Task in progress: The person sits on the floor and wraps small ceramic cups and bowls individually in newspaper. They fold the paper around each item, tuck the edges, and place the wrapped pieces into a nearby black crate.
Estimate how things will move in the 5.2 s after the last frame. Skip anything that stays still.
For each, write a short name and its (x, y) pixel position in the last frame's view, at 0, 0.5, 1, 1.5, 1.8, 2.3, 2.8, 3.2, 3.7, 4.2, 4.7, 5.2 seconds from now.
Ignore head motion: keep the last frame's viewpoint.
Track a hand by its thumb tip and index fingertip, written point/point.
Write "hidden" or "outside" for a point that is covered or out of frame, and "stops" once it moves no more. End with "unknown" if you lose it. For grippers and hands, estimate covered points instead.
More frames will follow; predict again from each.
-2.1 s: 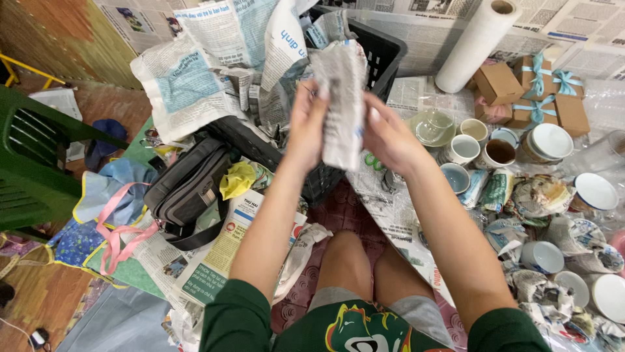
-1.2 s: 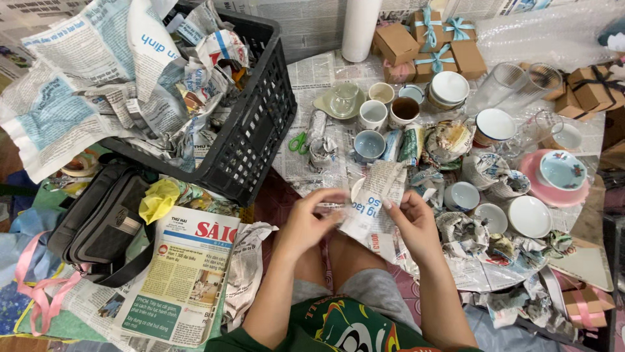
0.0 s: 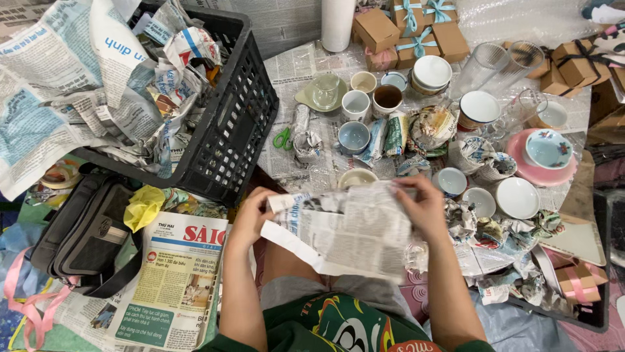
newspaper sheet: (342, 230) (302, 208) (321, 211) (356, 194) (351, 196) (350, 198) stops
cream mug with dark blue pattern: (357, 180) (360, 186) (407, 191) (550, 188) (548, 194) (580, 136) (517, 103) (397, 123) (390, 132) (375, 144) (341, 136) (343, 146)
blue ceramic cup: (353, 137) (353, 137) (353, 137) (353, 137) (353, 137) (353, 137) (353, 137) (353, 137) (352, 138) (327, 114) (305, 120) (341, 128)
left hand: (282, 214)/(282, 201) (266, 201)/(264, 198) (297, 200)/(299, 193) (308, 186)/(312, 183) (306, 193)/(306, 189) (309, 196)/(308, 192) (311, 197)/(304, 190) (317, 194)/(295, 178) (346, 156)/(352, 148) (323, 129)/(322, 122) (304, 138)/(302, 127) (333, 145)/(342, 141)
right hand: (393, 191)/(393, 182) (362, 213)/(369, 203) (405, 227)/(413, 214) (525, 212)/(537, 214) (527, 218)/(541, 219) (549, 159)/(567, 159) (497, 140)/(510, 132) (400, 156)/(407, 146) (388, 163)/(395, 157) (375, 171)/(380, 165) (340, 157)/(340, 152) (342, 163)/(341, 155)

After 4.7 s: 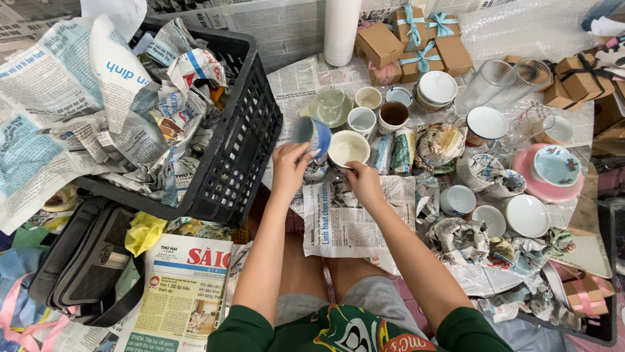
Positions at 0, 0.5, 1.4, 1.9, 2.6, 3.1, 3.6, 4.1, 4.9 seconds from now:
newspaper sheet: (353, 220) (353, 220) (353, 220) (353, 220) (353, 220) (349, 219) (355, 216) (382, 218) (378, 215)
blue ceramic cup: (312, 137) (348, 144) (352, 146) stops
small tan cup with white interior: (488, 221) (488, 221) (488, 221) (486, 217) (524, 202) (374, 222) (362, 214) (362, 213) hidden
left hand: (311, 154)/(309, 143) (340, 160)/(349, 156) (358, 168)/(360, 152) (430, 232)/(432, 213) (448, 250)/(451, 227) (314, 206)/(295, 194) (309, 226)/(310, 227) (349, 214)/(345, 213) (356, 234)/(358, 220)
right hand: (347, 172)/(346, 167) (348, 177)/(347, 169) (502, 212)/(507, 197) (490, 206)/(492, 204) (539, 195)/(547, 187) (390, 212)/(394, 208) (373, 217)/(379, 212) (394, 238)/(409, 225) (393, 232)/(391, 233)

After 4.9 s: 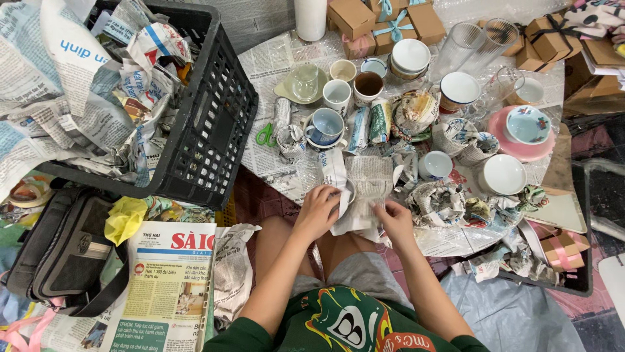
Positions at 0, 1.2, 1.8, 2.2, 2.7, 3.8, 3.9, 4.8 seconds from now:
newspaper sheet: (357, 191) (341, 189) (345, 190) (349, 192) (346, 188) (341, 184) (341, 183) (337, 197)
right hand: (373, 207)/(372, 208) (344, 209)/(344, 202) (369, 210)/(366, 206) (370, 207)/(367, 203) (348, 213)/(346, 199) (353, 209)/(348, 200) (353, 208)/(347, 201) (347, 211)/(344, 204)

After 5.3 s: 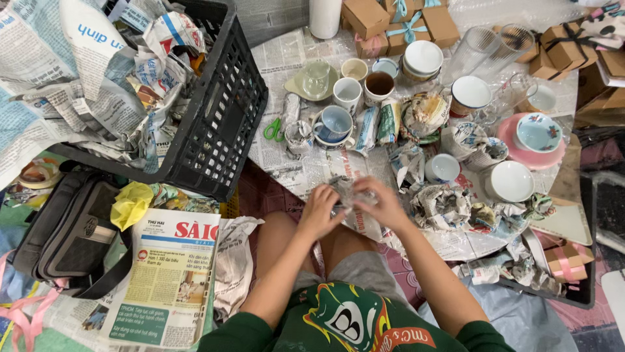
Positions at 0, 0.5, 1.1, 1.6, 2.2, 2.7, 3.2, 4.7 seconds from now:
right hand: (352, 202)/(352, 190) (363, 213)/(370, 193) (359, 221)/(354, 199) (363, 220)/(366, 212) (358, 219)/(360, 197) (359, 210)/(360, 199) (359, 215)/(358, 192) (361, 212)/(366, 194)

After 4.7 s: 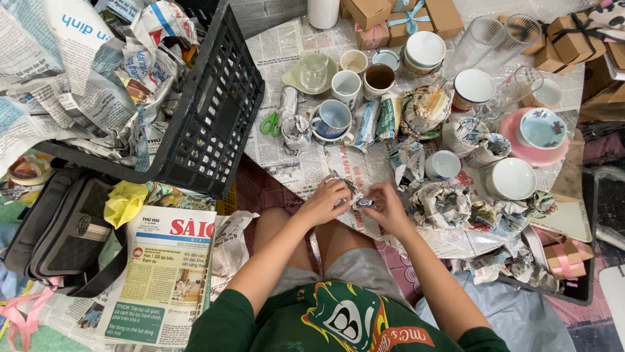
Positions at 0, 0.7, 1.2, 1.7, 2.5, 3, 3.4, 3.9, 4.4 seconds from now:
newspaper sheet: (350, 196) (347, 194) (347, 197) (342, 194) stops
left hand: (350, 204)/(346, 199) (350, 205)/(346, 195) (342, 216)/(342, 205) (335, 218)/(339, 203) (326, 184)/(327, 185) (328, 186)/(325, 182) (328, 186)/(328, 177) (337, 184)/(326, 180) (327, 187)/(325, 183)
right hand: (364, 209)/(370, 191) (357, 198)/(359, 194) (358, 222)/(358, 197) (359, 215)/(348, 204) (350, 212)/(346, 207) (352, 214)/(350, 208) (340, 218)/(341, 204) (331, 212)/(338, 201) (332, 209)/(336, 201)

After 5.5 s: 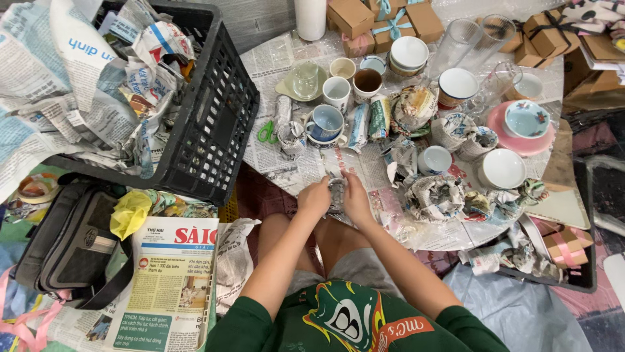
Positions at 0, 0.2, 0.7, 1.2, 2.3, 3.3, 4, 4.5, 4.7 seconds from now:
newspaper sheet: (336, 194) (334, 193) (340, 193) (334, 187) (334, 194) (343, 191) (332, 195) (349, 188) (392, 171)
left hand: (326, 191)/(326, 179) (327, 192)/(324, 175) (329, 194)/(323, 178) (338, 195)/(315, 187) (329, 178)/(329, 178) (333, 182)/(332, 169) (330, 186)/(330, 178) (350, 180)/(344, 170) (400, 177)/(389, 152)
right hand: (347, 184)/(344, 171) (344, 177)/(348, 162) (357, 199)/(356, 193) (346, 178)/(342, 174) (343, 177)/(343, 173) (351, 207)/(356, 165) (331, 220)/(338, 177) (340, 211)/(353, 168) (384, 197)/(405, 152)

